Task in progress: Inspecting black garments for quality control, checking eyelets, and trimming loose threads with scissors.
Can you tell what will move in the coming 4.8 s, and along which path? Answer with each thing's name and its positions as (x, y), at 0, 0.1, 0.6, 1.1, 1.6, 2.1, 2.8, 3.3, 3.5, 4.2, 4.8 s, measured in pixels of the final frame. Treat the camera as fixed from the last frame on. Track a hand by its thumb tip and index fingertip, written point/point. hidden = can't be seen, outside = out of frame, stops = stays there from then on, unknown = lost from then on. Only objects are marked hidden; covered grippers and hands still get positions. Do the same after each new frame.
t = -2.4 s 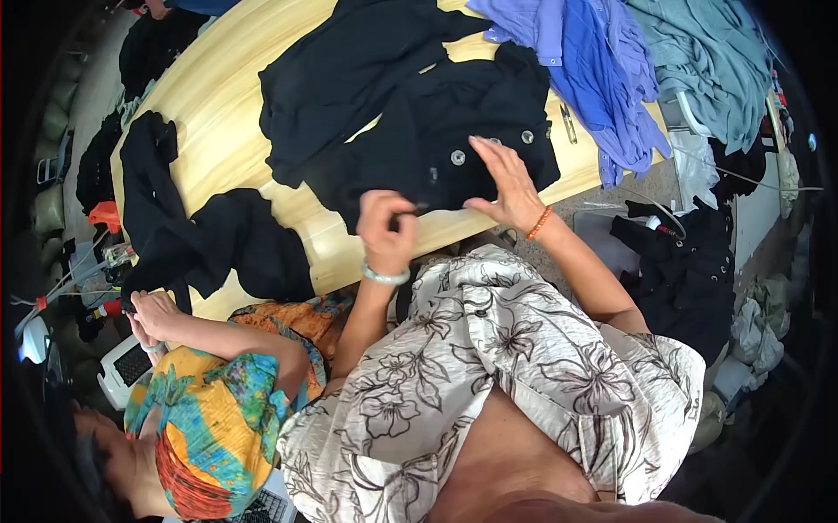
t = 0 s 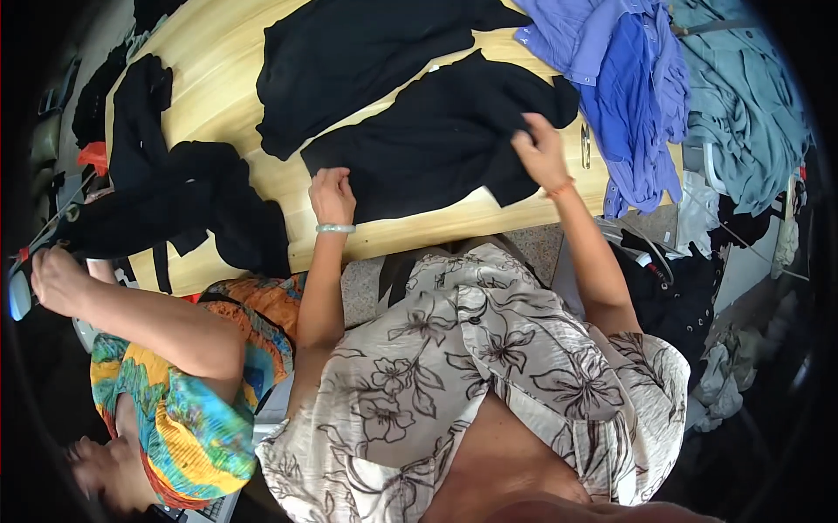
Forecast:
black buttoned cardigan: (439, 141) (453, 143) (479, 152) (449, 138) (439, 119) (441, 107) (449, 108) (447, 122) (452, 121) (468, 119) (456, 116)
left hand: (346, 179)/(347, 167) (355, 195)/(353, 181) (366, 184)/(370, 164) (332, 170)/(320, 164) (353, 143)/(341, 127) (356, 152)/(354, 139) (315, 188)/(305, 182) (368, 212)/(366, 186) (377, 228)/(378, 202) (423, 230)/(417, 221) (431, 217)/(428, 216)
right hand: (515, 137)/(515, 123) (554, 149)/(550, 135) (591, 109)/(582, 95) (600, 51)/(599, 54) (523, 81)/(529, 38) (551, 44)/(539, 34) (554, 88)/(543, 61) (555, 139)/(542, 121) (530, 170)/(520, 156) (619, 150)/(611, 142) (435, 224)/(433, 212)

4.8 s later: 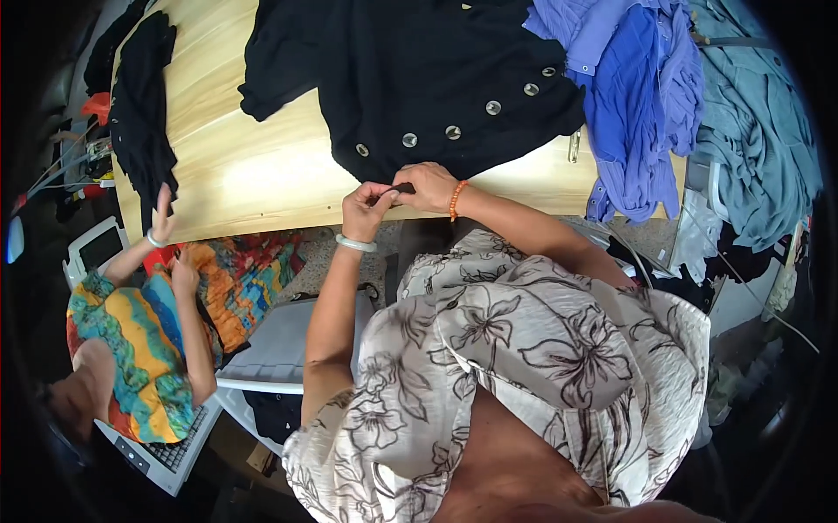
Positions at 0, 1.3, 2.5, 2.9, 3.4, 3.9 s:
black buttoned cardigan: (432, 92) (389, 70) (384, 86) (387, 87) (394, 89) (406, 77)
left hand: (395, 193)/(393, 191) (371, 151)/(369, 150) (316, 168)/(316, 159) (368, 162)/(367, 158) (370, 175)/(370, 165) (378, 140)/(377, 137)
right hand: (398, 200)/(399, 188) (374, 166)/(366, 142) (382, 168)/(384, 161) (374, 163)/(370, 157) (370, 181)/(370, 169) (381, 181)/(384, 171)

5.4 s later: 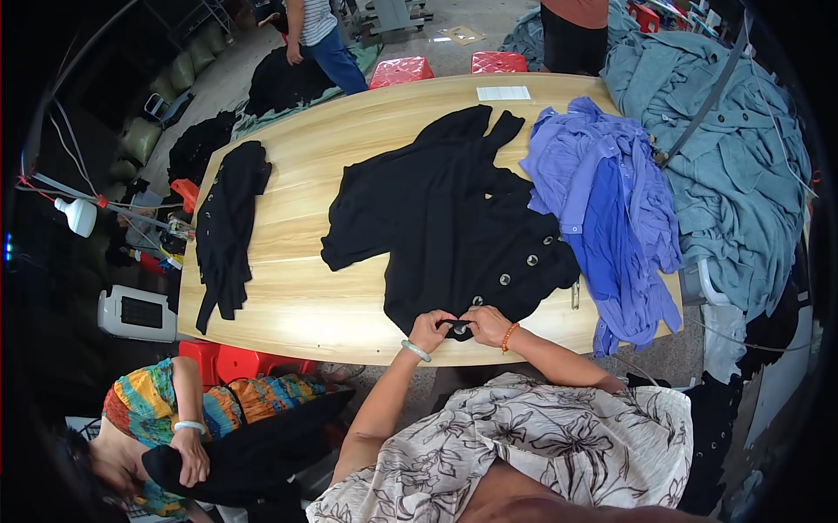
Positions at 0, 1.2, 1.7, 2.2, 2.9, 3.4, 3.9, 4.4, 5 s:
black buttoned cardigan: (471, 248) (469, 254) (462, 250) (468, 257) (468, 265) (477, 255) (475, 255) (478, 254) (469, 262)
left hand: (447, 325)/(453, 320) (485, 305)/(484, 302) (484, 304)/(485, 305) (480, 320)/(481, 312) (472, 321)/(467, 317) (502, 296)/(506, 285) (496, 299)/(498, 298) (503, 312)/(504, 302) (487, 306)/(490, 304)
right hand: (473, 324)/(462, 322) (493, 325)/(493, 320) (489, 318)/(489, 298) (491, 323)/(490, 313) (488, 331)/(491, 325) (508, 322)/(506, 320) (508, 314)/(509, 309) (508, 313)/(510, 304) (506, 313)/(499, 311)

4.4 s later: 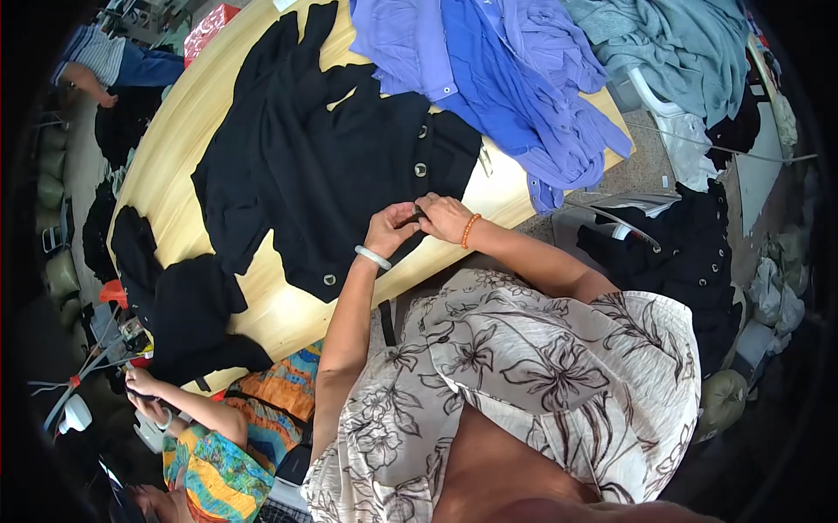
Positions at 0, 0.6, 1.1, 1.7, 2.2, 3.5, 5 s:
black buttoned cardigan: (360, 177) (355, 190) (351, 191) (349, 189) (340, 185) (353, 188) (337, 189)
left hand: (417, 221)/(416, 208) (398, 224)/(400, 220) (400, 225)/(399, 218) (426, 202)/(424, 201) (436, 224)/(432, 209) (418, 219)/(412, 217) (445, 202)/(445, 201)
right hand: (424, 219)/(423, 207) (420, 221)/(414, 221) (440, 224)/(443, 221) (438, 217)/(435, 208) (441, 219)/(439, 206) (454, 223)/(458, 217) (453, 217)/(450, 200)

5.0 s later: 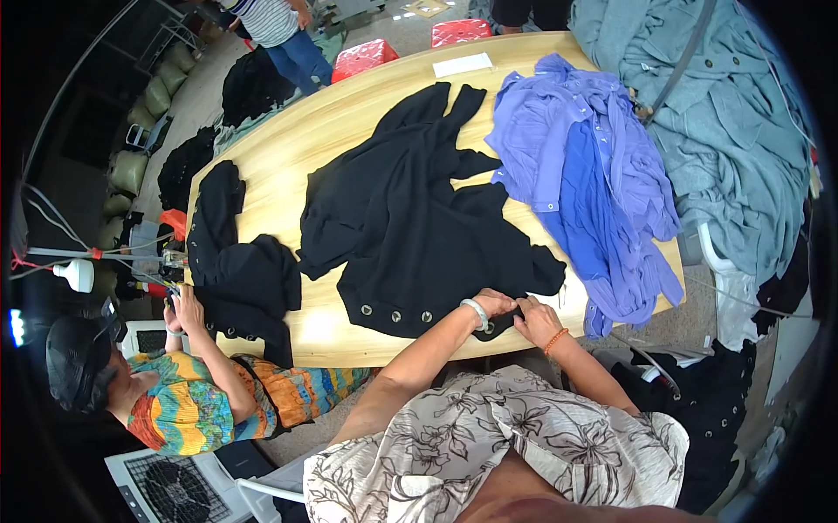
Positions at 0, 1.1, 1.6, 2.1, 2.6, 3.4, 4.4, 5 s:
black buttoned cardigan: (432, 255) (434, 251) (445, 270) (437, 268) (446, 266) (418, 322) (659, 507) outside
left hand: (514, 304)/(514, 304) (510, 319)/(507, 311) (500, 325)/(498, 316) (484, 323)/(482, 314) (379, 307)/(357, 289) (323, 415)/(340, 420) (602, 414)/(597, 415) (586, 352)/(585, 345)
right hand: (517, 318)/(519, 303) (529, 323)/(525, 317) (522, 324)/(523, 323) (510, 319)/(514, 329) (525, 324)/(529, 312) (409, 296)/(442, 250) unknown

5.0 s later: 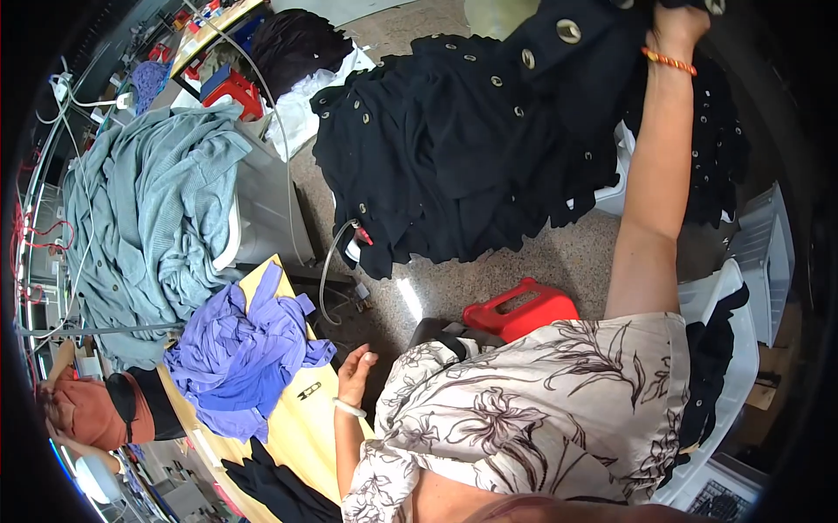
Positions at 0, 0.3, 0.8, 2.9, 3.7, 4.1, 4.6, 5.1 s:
black buttoned cardigan: (576, 78) (616, 107) (543, 110) hidden hidden hidden hidden hidden
black long-sleeved garment: (275, 488) (275, 488) (275, 488) outside outside outside outside (304, 514)
left hand: (368, 355)/(368, 348) (363, 355)/(362, 348) (375, 363)/(367, 353) (377, 510)/outside (401, 509)/(387, 509) (386, 516)/(372, 517) (384, 511)/(385, 510) (359, 513)/(354, 521)
right hand: outside (714, 30)/(722, 25) (536, 13)/(550, 4) (323, 452)/(307, 459) (365, 504)/(365, 509) (368, 516)/(363, 511) (317, 449)/(308, 443) (281, 437)/(268, 436)

